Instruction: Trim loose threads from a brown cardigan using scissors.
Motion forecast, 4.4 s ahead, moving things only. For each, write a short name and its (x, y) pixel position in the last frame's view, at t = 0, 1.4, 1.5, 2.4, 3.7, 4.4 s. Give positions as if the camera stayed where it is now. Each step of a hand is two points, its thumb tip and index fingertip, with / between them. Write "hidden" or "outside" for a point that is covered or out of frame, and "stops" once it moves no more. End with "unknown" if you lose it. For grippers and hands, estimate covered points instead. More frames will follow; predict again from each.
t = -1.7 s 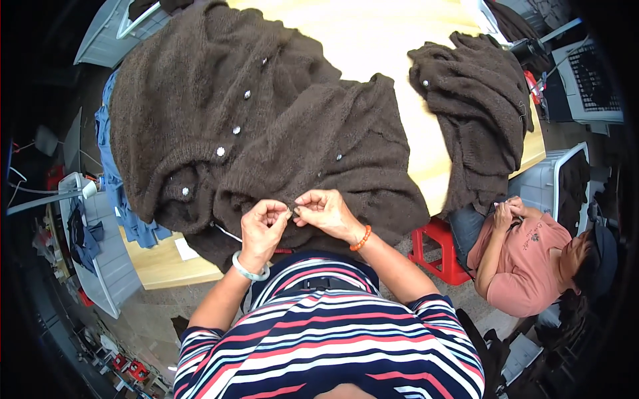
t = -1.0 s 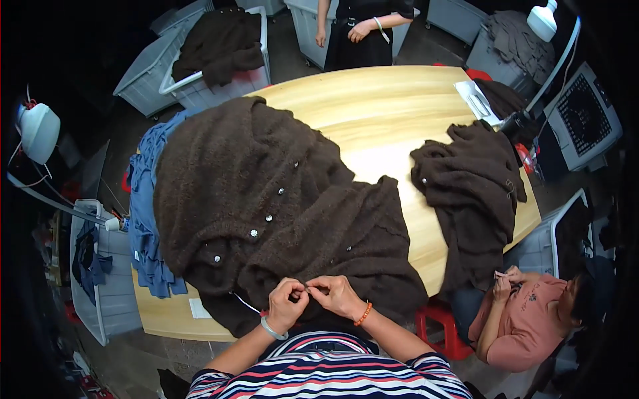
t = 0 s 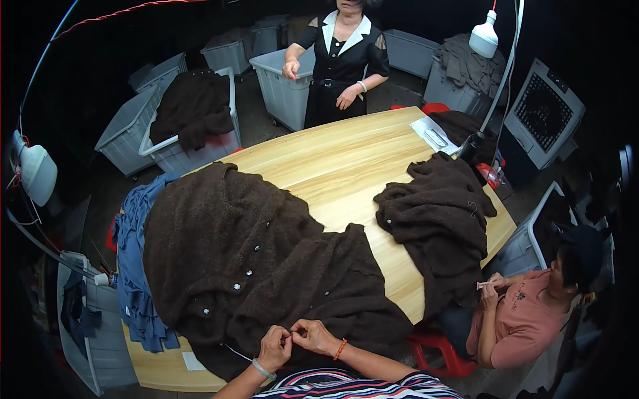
brown knit cardigan: (319, 294) (309, 296) (310, 296) (324, 295) (324, 293) (296, 298)
left hand: (289, 338)/(287, 336) (294, 335)/(291, 332) (296, 333)/(293, 331) (292, 334)/(290, 332) (278, 333)/(281, 332) (291, 327)/(295, 325)

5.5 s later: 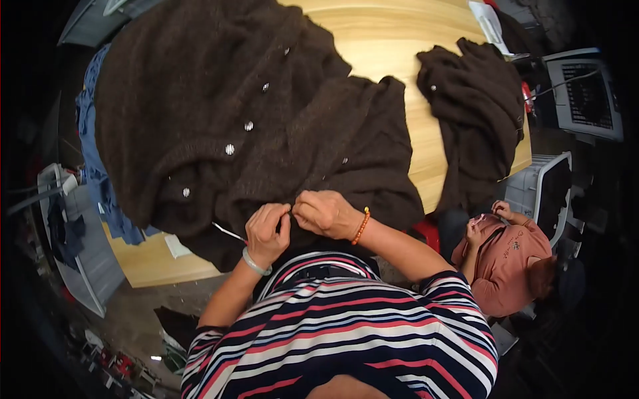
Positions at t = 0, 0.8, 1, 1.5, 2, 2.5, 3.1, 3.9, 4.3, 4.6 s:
brown knit cardigan: (329, 160) (343, 162) (336, 162) (338, 165) (343, 163) (343, 168) (341, 169) (338, 164) (343, 165) (347, 165)
left hand: (284, 214)/(286, 207) (288, 219)/(285, 214) (271, 215)/(268, 206) (256, 198)/(255, 191) (306, 219)/(299, 202) (305, 210)/(307, 202) (293, 216)/(292, 209) (305, 175)/(304, 173) (317, 182)/(320, 186) (318, 180)/(321, 184)
right hand: (297, 217)/(300, 210) (303, 223)/(302, 218) (316, 213)/(318, 198) (307, 194)/(308, 184) (319, 189)/(322, 200) (326, 190)/(335, 203) (306, 217)/(306, 209) (316, 212)/(318, 205) (325, 201)/(329, 193) (328, 192)/(331, 180)

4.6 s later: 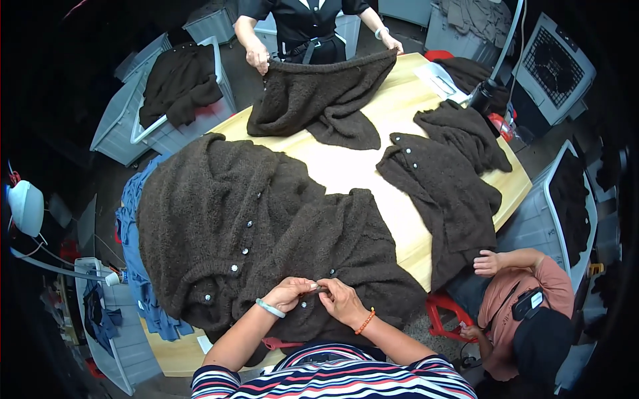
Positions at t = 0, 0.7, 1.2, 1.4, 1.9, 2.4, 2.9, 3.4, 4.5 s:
brown knit cardigan: (334, 267) (320, 269) (331, 269) (333, 265) (338, 266) (327, 266) stops
left hand: (313, 284)/(317, 287) (319, 292)/(320, 284) (321, 292)/(323, 288) (303, 288)/(306, 285) (306, 293)/(311, 291) (311, 295)/(314, 292) (317, 300)/(320, 298) (312, 293)/(314, 290) (309, 297)/(312, 294)
right hand: (322, 292)/(321, 282) (327, 291)/(326, 283) (330, 295)/(328, 286) (315, 292)/(311, 283) (316, 294)/(312, 287) (320, 298)/(318, 292) (333, 294)/(328, 294) (327, 299)/(323, 291) (327, 301)/(323, 296)

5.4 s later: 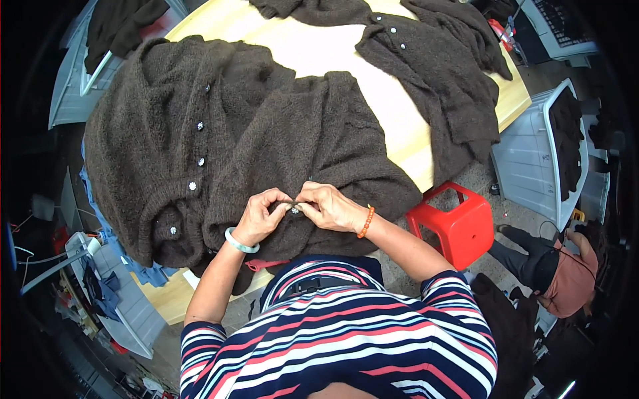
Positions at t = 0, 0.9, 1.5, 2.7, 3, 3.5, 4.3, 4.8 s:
brown knit cardigan: (312, 162) (321, 161) (310, 162) (310, 162) (311, 156) (309, 159) (308, 159) (337, 165)
left hand: (287, 206)/(288, 204) (279, 208)/(274, 203) (289, 199)/(282, 193) (280, 183)/(277, 182) (282, 193)/(280, 193) (288, 197)/(284, 195) (312, 210)/(315, 177) (290, 191)/(288, 189)
right hand: (300, 206)/(300, 203) (287, 209)/(293, 209) (296, 194)/(298, 194) (290, 181)/(290, 177) (290, 189)/(289, 186) (292, 190)/(291, 191) (310, 203)/(308, 198) (302, 194)/(302, 191)

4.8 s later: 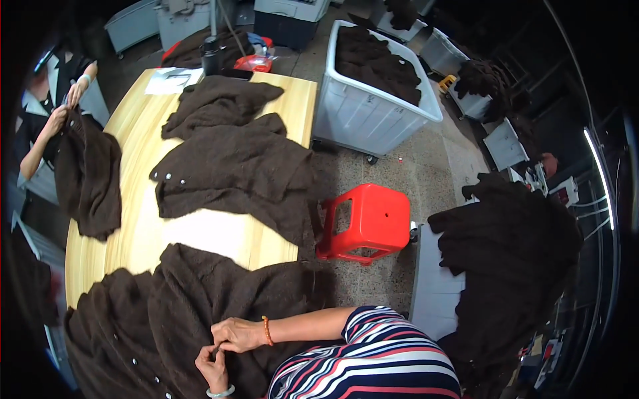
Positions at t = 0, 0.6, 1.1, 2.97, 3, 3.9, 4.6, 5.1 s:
brown knit cardigan: (225, 309) (210, 318) (214, 312) (203, 317) (205, 317) (211, 315) (240, 295) (241, 297)
left hand: (220, 351)/(218, 351) (208, 345)/(203, 336) (217, 336)/(217, 336) (219, 344)/(218, 340) (220, 343)/(219, 339) (223, 343)/(223, 338) (221, 346)/(223, 343) (220, 349)/(223, 346)
right hand: (224, 349)/(223, 346) (237, 349)/(233, 346) (230, 344)/(226, 339) (228, 336)/(221, 334) (229, 335)/(222, 333) (238, 335)/(232, 334) (232, 343)/(229, 337) (229, 347)/(226, 344)

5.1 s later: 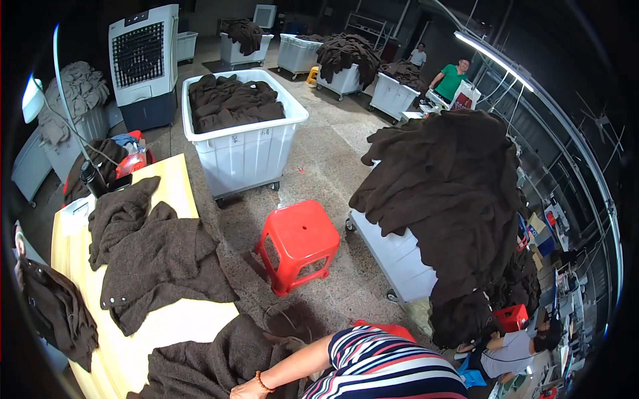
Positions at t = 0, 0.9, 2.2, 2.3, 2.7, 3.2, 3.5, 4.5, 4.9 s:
brown knit cardigan: (225, 364) (218, 388) outside outside (217, 384) (217, 374) (216, 372) (192, 373) (194, 381)

